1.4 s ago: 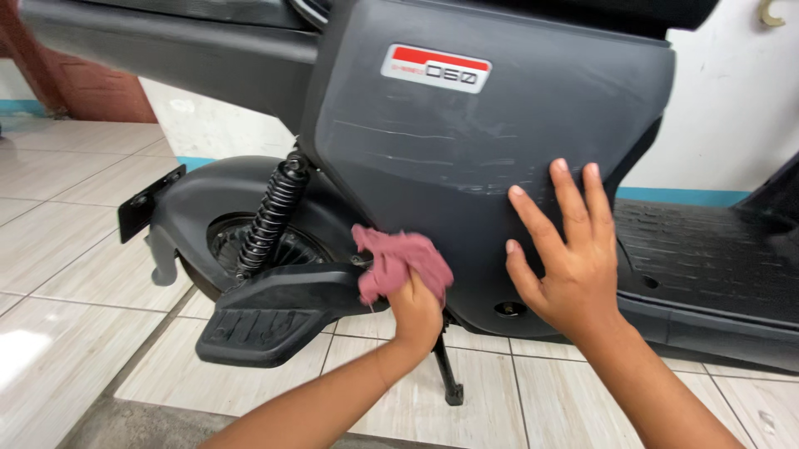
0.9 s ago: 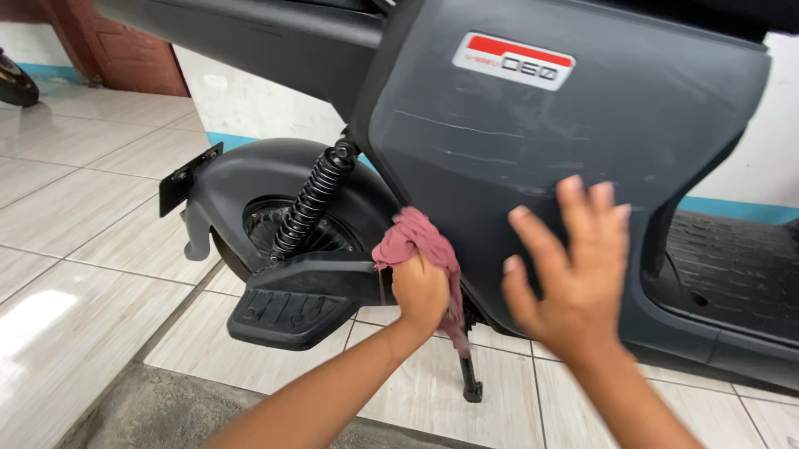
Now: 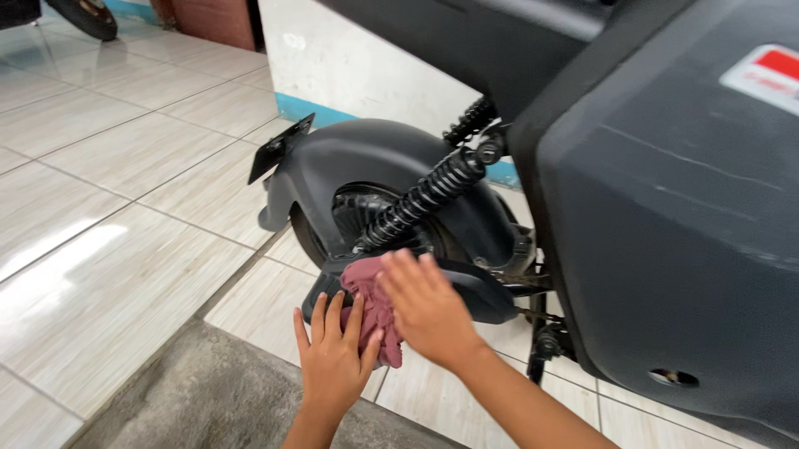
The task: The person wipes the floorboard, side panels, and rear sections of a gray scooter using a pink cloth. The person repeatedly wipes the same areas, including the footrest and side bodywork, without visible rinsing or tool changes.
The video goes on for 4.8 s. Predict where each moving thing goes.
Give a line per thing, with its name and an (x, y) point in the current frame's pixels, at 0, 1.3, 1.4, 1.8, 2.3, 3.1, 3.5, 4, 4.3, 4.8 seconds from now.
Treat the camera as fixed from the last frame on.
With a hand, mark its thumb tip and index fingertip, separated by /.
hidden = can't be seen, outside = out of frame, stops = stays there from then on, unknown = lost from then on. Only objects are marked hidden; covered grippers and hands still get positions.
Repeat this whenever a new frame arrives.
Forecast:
pink cloth: (370, 303) (311, 291) (332, 291) (394, 279) (375, 274) (478, 212) (497, 189) (499, 262) (693, 206) outside
left hand: (380, 333)/(358, 297) (328, 319)/(325, 293) (355, 331)/(349, 300) (389, 319)/(389, 291) (381, 303)/(357, 273) (460, 240)/(460, 206) (491, 214)/(483, 182) (478, 277)/(486, 250) (597, 220)/(625, 212) outside
right hand: (396, 307)/(382, 270) (352, 330)/(337, 295) (379, 339)/(362, 303) (429, 321)/(416, 292) (414, 310)/(398, 284) (483, 234)/(491, 206) (486, 205)/(493, 184) (487, 288)/(494, 273) (715, 252)/(789, 174) outside

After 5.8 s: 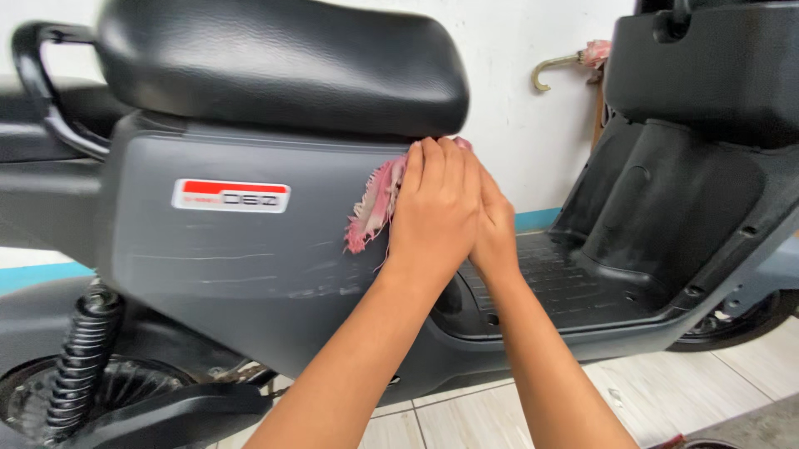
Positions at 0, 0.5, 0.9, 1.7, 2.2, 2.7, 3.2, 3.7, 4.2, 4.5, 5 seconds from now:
pink cloth: (385, 200) (415, 290) (422, 296) (451, 143) (459, 183) (426, 252) (424, 238) (450, 278) (439, 257) (441, 255) (541, 271)
left hand: (466, 188)/(456, 145) (456, 291)/(451, 252) (462, 305)/(471, 263) (494, 159)/(471, 140) (492, 164)/(464, 149) (468, 282)/(456, 260) (467, 287)/(457, 263) (472, 271)/(463, 247) (493, 269)/(461, 237) (498, 274)/(468, 239) (499, 277)/(488, 254)
right hand: (458, 183)/(461, 148) (446, 279)/(443, 249) (456, 299)/(454, 297) (437, 170)/(439, 152) (434, 205)/(444, 176) (432, 235)/(422, 229) (411, 198)/(394, 211) (440, 254)/(435, 251) (448, 260)/(446, 240) (433, 238)/(443, 229) (545, 275)/(550, 259)

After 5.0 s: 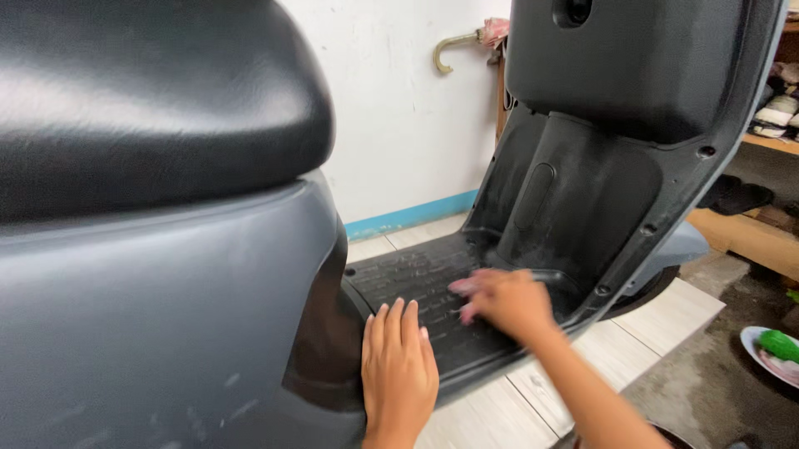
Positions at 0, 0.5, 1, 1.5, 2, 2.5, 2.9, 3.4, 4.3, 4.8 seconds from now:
pink cloth: (471, 294) (450, 317) (526, 289) (438, 263) (398, 251) (408, 245) (457, 233) (462, 272) (498, 264) (550, 188)
left hand: (425, 328)/(410, 299) (417, 296)/(418, 289) (455, 283)/(437, 287) (456, 293)/(421, 274) (456, 317)/(421, 288) (452, 323)/(416, 293) (453, 320)/(418, 293) (450, 308)/(418, 284) (463, 260)/(447, 276) (467, 255)/(447, 271)
right hand: (476, 300)/(478, 279) (437, 336)/(438, 315) (521, 290)/(540, 280) (440, 264)/(433, 249) (395, 255)/(394, 253) (417, 242)/(417, 241) (460, 232)/(477, 228) (483, 283)/(478, 265) (509, 267)/(515, 260) (514, 214)/(517, 199)

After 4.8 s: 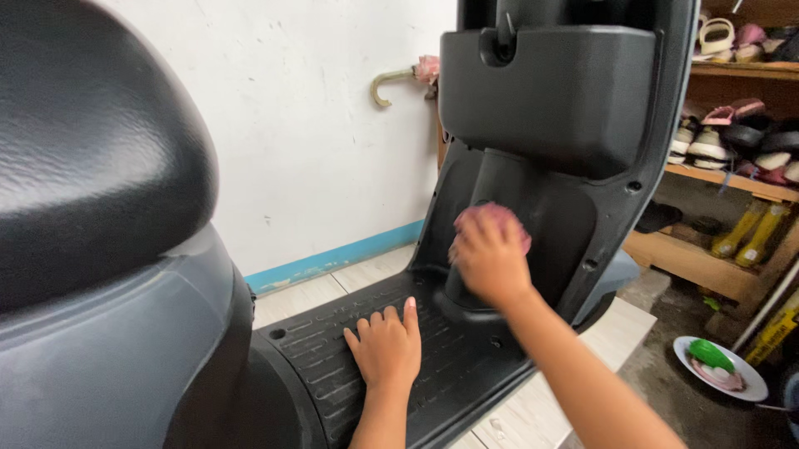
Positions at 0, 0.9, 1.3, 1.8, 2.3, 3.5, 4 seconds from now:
pink cloth: (492, 227) (520, 203) (479, 295) (527, 227) (515, 280) (470, 319) (528, 258)
left hand: (411, 304)/(392, 321) (428, 306)/(410, 324) (435, 310)/(414, 327) (449, 313)/(424, 328) (454, 316)/(432, 326) (458, 323)/(433, 332) (458, 323)/(433, 335)
right hand: (458, 256)/(460, 239) (524, 217)/(520, 201) (483, 308)/(482, 292) (533, 230)/(542, 217) (507, 296)/(513, 277) (473, 334)/(478, 312) (532, 265)/(534, 237)

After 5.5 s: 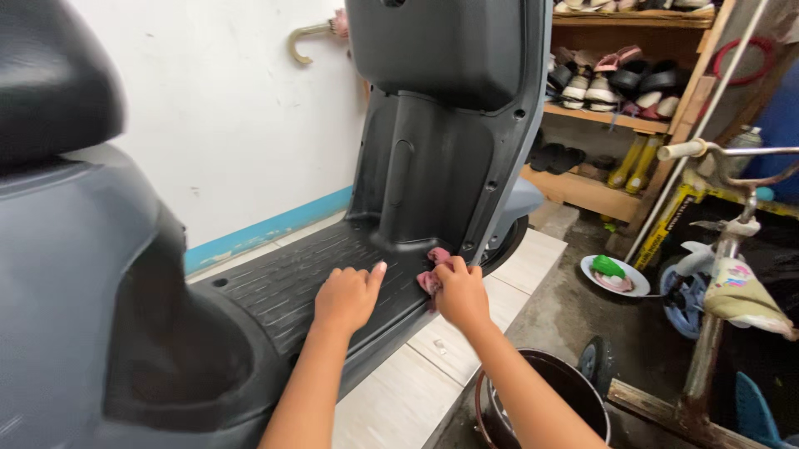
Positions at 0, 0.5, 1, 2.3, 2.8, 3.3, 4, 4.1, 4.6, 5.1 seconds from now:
pink cloth: (433, 273) (379, 285) (343, 300) (400, 293) (318, 376) (402, 323) (384, 334) (405, 319) (442, 306) (417, 327)
left hand: (378, 267)/(366, 286) (317, 278)/(324, 280) (296, 274)/(318, 278) (290, 280)/(307, 291) (265, 278)/(303, 287) (311, 287)/(327, 295) (345, 293)/(354, 294) (374, 295)/(371, 295) (412, 257)/(401, 276) (417, 261)/(405, 275)
right hand: (438, 299)/(432, 275) (396, 309)/(386, 282) (346, 334)/(345, 315) (423, 311)/(409, 285) (323, 409)/(315, 372) (400, 347)/(401, 319) (370, 361)/(398, 319) (390, 341)/(422, 303) (422, 311)/(426, 303) (401, 335)/(405, 325)

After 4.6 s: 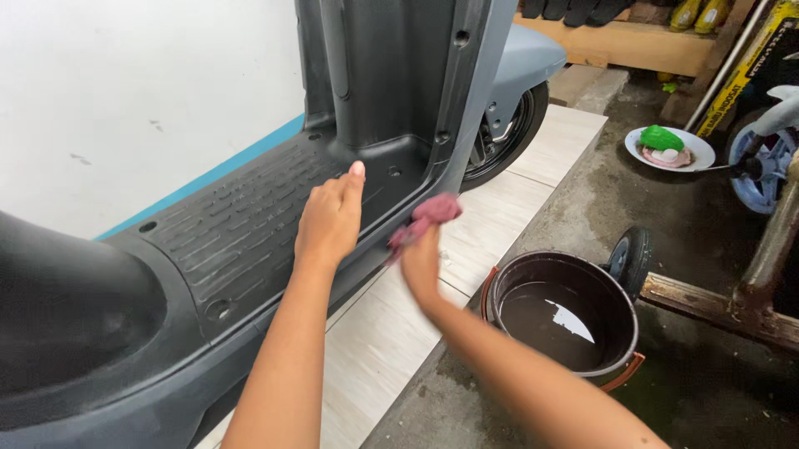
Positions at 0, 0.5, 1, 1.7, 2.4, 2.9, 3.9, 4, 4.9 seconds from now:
pink cloth: (424, 221) (395, 248) (453, 201) (470, 128) (479, 121) (502, 65) outside outside outside
left hand: (359, 168)/(358, 194) (367, 172)/(363, 191) (380, 177)/(368, 186) (386, 180)/(367, 184) (390, 182)/(369, 183) (388, 198)/(361, 187) (382, 223)/(370, 225) (379, 213)/(369, 218) outside
right hand: (401, 230)/(406, 219) (376, 259)/(382, 247) (454, 191)/(439, 199) (463, 122)/(452, 122) (478, 120)/(462, 120) (506, 50)/(494, 41) outside outside outside

